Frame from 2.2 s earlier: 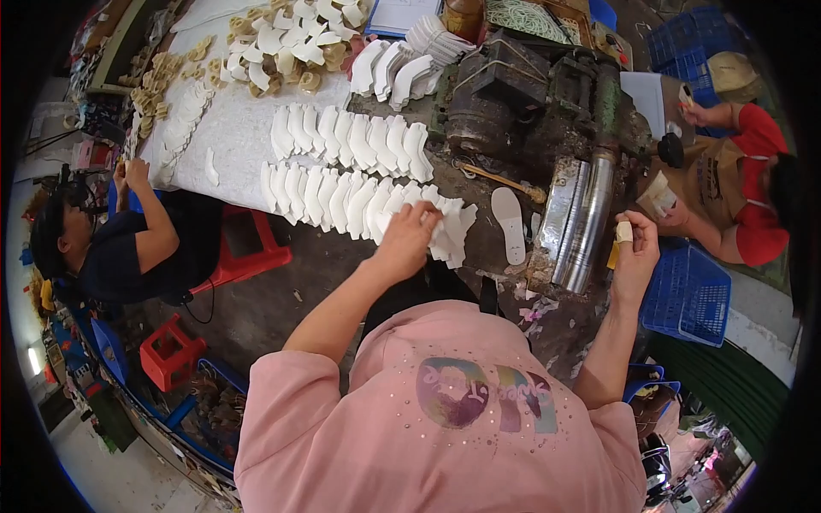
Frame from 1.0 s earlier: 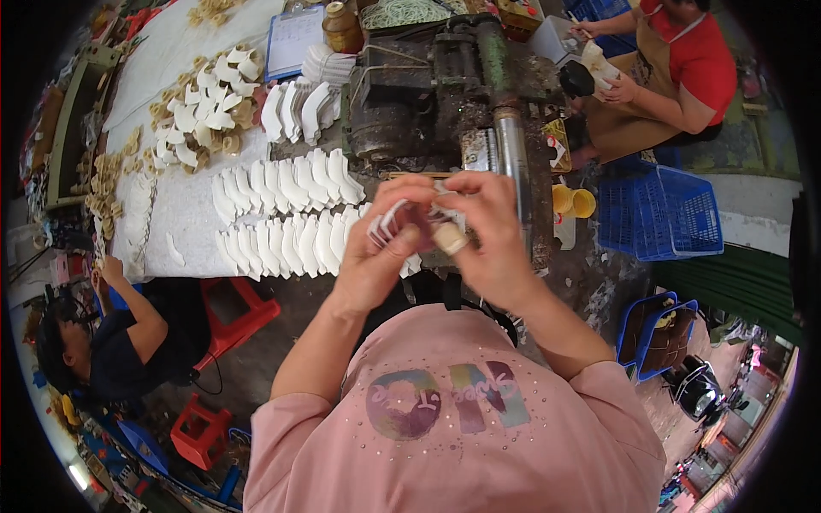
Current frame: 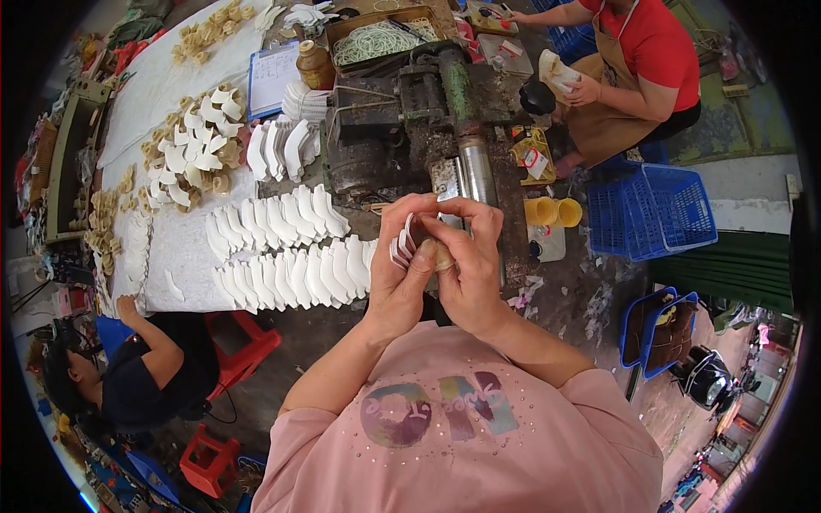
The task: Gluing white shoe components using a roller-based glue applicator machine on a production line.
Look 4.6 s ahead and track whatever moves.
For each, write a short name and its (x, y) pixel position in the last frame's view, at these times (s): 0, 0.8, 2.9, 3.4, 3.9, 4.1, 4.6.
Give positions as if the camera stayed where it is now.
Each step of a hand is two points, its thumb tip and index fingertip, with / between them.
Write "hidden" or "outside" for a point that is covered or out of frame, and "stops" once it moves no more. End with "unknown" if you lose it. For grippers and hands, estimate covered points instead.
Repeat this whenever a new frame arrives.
stack of white and pink shoe pieces: (405, 241) (357, 216) (441, 253) (323, 264) (346, 269) (379, 255) (412, 243)
curved white and pink shoe piece: hidden hidden (515, 217) (329, 235) hidden hidden hidden
left hand: (430, 244)/(418, 198) (384, 219)/(377, 187) (421, 267)/(438, 224) (322, 268)/(321, 240) (356, 288)/(363, 263) (393, 263)/(405, 224) (437, 244)/(427, 202)
right hand: (427, 245)/(424, 219) (517, 206)/(525, 200) (530, 213)/(526, 205) (527, 201)/(524, 186) (507, 210)/(500, 196) (411, 261)/(404, 236) (428, 240)/(431, 223)

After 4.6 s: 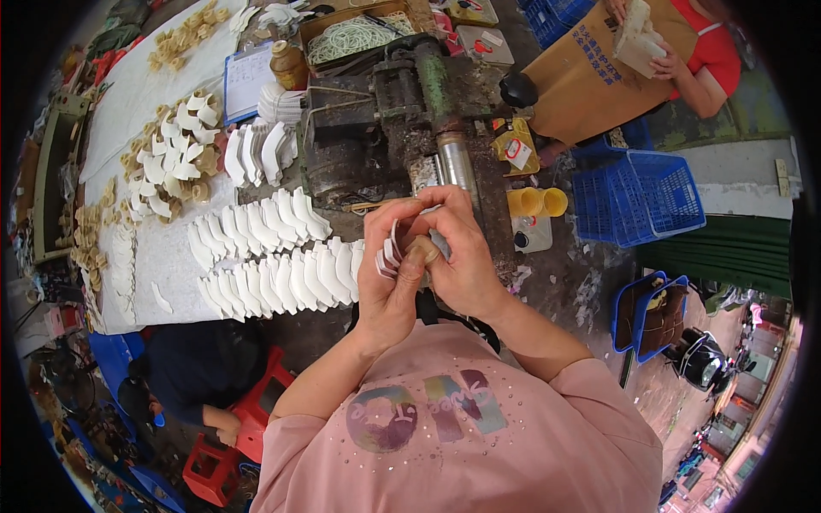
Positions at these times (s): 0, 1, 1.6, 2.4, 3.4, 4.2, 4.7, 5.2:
stack of white and pink shoe pieces: (393, 249) (405, 241) (289, 280) (352, 256) (312, 254) (309, 273) (368, 251) (401, 246)
curved white and pink shoe piece: hidden (498, 212) (288, 270) hidden hidden hidden hidden hidden
left hand: (418, 249)/(406, 205) (401, 261)/(410, 216) (290, 286)/(285, 255) (375, 261)/(382, 212) (316, 261)/(320, 232) (310, 270)/(311, 235) (390, 250)/(371, 203) (428, 240)/(427, 193)
right hand: (409, 244)/(411, 226) (514, 208)/(514, 202) (503, 186)/(505, 177) (377, 271)/(385, 246) (523, 201)/(519, 182) (407, 263)/(396, 243) (394, 253)/(405, 248) (455, 243)/(461, 232)

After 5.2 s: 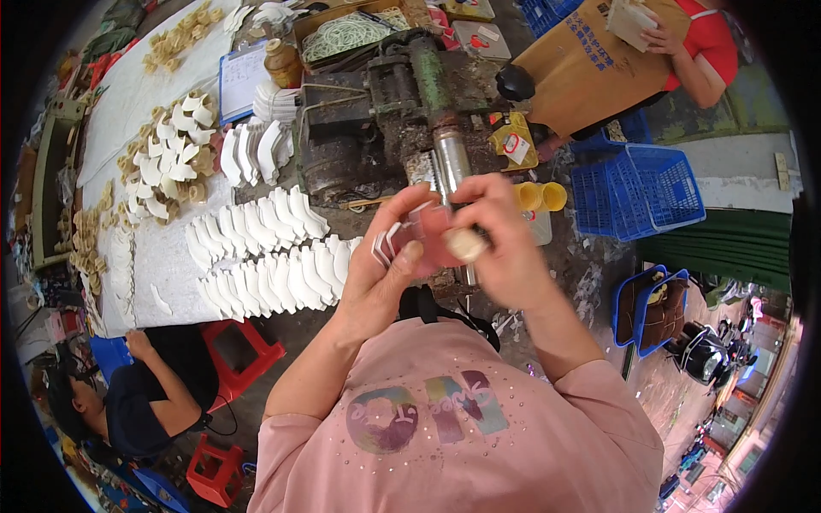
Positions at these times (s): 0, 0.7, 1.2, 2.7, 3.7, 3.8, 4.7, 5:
stack of white and pink shoe pieces: (395, 244) (423, 236) (268, 305) (420, 237) (307, 268) (350, 255) (372, 239) (335, 226)
curved white and pink shoe piece: (436, 236) (434, 213) (263, 287) hidden hidden hidden hidden hidden
left hand: (422, 237)/(420, 188) (425, 264)/(436, 222) (258, 306)/(259, 280) (409, 271)/(427, 230) (316, 270)/(326, 232) (364, 262)/(377, 218) (386, 240)/(382, 200) (352, 222)/(349, 205)
right hand: (451, 239)/(456, 228) (493, 207)/(483, 199) (503, 190)/(501, 181) (506, 198)/(499, 186) (384, 254)/(376, 229) (361, 262)/(359, 230) (400, 248)/(408, 236) (505, 184)/(515, 176)

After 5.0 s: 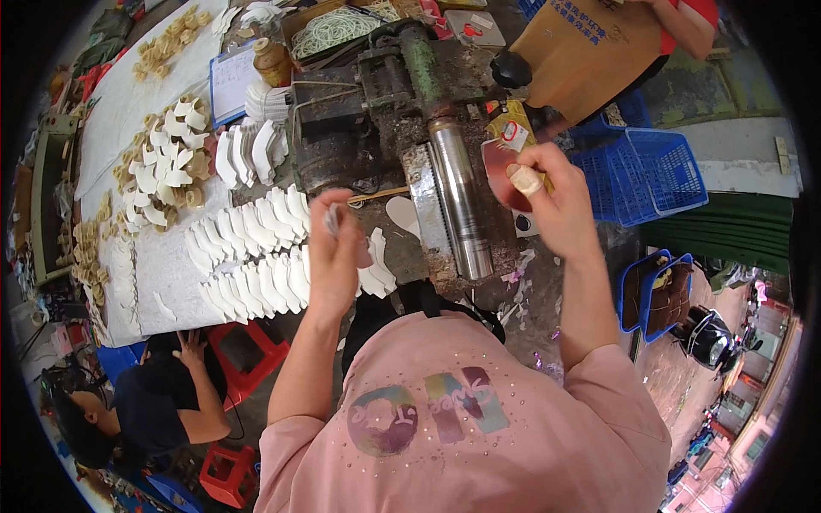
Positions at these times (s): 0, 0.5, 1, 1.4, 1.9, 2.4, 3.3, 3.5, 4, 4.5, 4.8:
stack of white and pink shoe pieces: (337, 222) (403, 226) (240, 327) (270, 278) (345, 249) (359, 251) (406, 225) (416, 216) (228, 293) (277, 266) (379, 255)
curved white and pink shoe piece: (502, 174) (435, 228) (257, 288) hidden hidden hidden hidden hidden hidden hidden hidden
curved white and pink shoe piece: hidden hidden hidden hidden hidden hidden (495, 201) (444, 217) (229, 290) hidden hidden
left hand: (354, 217)/(351, 200) (407, 249)/(411, 224) (266, 323)/(271, 302) (272, 271)/(276, 247) (342, 247)/(370, 205) (362, 244)/(385, 209) (417, 225)/(412, 214) (429, 214)/(420, 204) (235, 290)/(229, 289) (290, 262)/(295, 247) (388, 241)/(386, 216)
right hand: (510, 176)/(520, 168) (517, 184)/(513, 169) (518, 167)/(513, 150) (431, 225)/(416, 207) (366, 249)/(364, 227) (382, 246)/(382, 224) (503, 190)/(501, 188) (496, 181)/(491, 172) (519, 173)/(515, 158) (406, 242)/(397, 225) (376, 253)/(387, 240)

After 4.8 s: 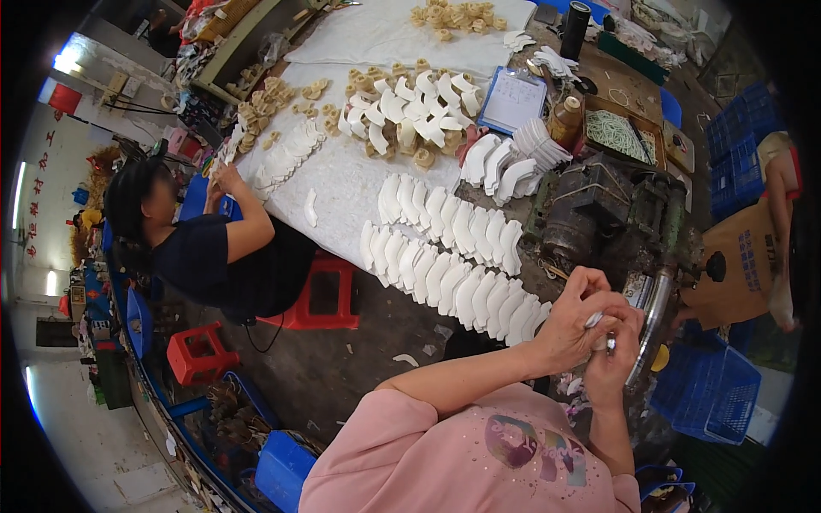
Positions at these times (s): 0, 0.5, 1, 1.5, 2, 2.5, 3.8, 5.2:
stack of white and pink shoe pieces: (598, 326) (621, 322) (606, 318) (581, 316) (538, 282) (343, 273) (609, 318) (568, 299)
curved white and pink shoe piece: hidden hidden hidden (656, 332) (570, 299) (390, 256) hidden hidden
left hand: (616, 321)/(621, 305) (636, 320)/(642, 309) (618, 330)/(619, 314) (594, 317)/(595, 310) (545, 285)/(543, 277) (374, 285)/(373, 279) (613, 325)/(612, 314) (583, 300)/(606, 275)
right hand: (597, 323)/(606, 319) (613, 331)/(620, 322) (613, 347)/(618, 336) (666, 341)/(667, 337) (677, 357)/(677, 348) unknown

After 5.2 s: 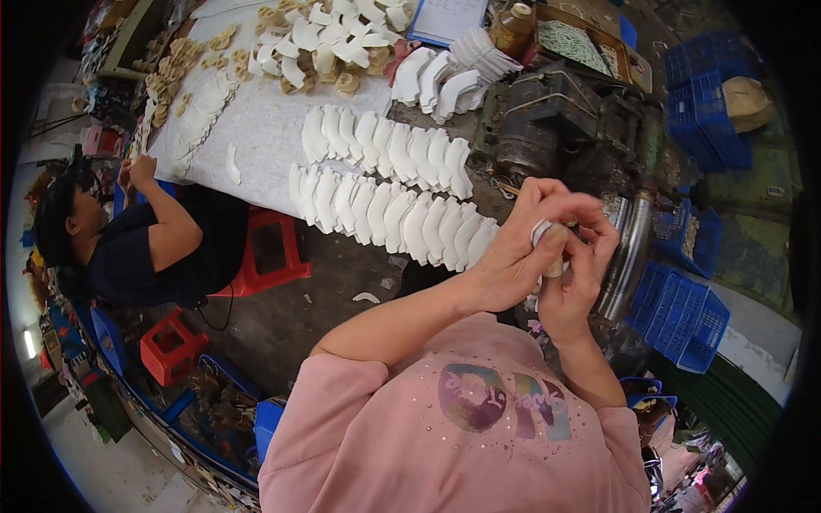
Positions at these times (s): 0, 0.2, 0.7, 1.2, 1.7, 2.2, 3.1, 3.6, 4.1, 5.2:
stack of white and pink shoe pieces: (543, 233) (573, 240) (577, 264) (517, 212) (251, 214) (398, 189) (556, 246) (500, 209) (440, 183) (528, 206)
curved white and pink shoe piece: hidden hidden (629, 274) (557, 232) (295, 192) hidden hidden hidden hidden hidden
curved white and pink shoe piece: hidden hidden hidden hidden hidden hidden (634, 266) (544, 228) (447, 177) hidden
left hand: (567, 239)/(589, 205) (602, 240)/(605, 209) (583, 264)/(588, 248) (530, 216)/(524, 208) (287, 207)/(288, 200) (406, 172)/(429, 165) (570, 251)/(572, 237) (512, 207)/(509, 201) (444, 184)/(444, 176) (561, 206)/(553, 205)
right hand: (545, 246)/(556, 231) (566, 252)/(580, 243) (638, 275)/(636, 271) (650, 259)/(652, 246) (662, 249)/(666, 238) (595, 249)/(602, 227) (645, 273)/(645, 265) (639, 264)/(643, 251) (643, 267)/(647, 255) (661, 276)/(663, 269)

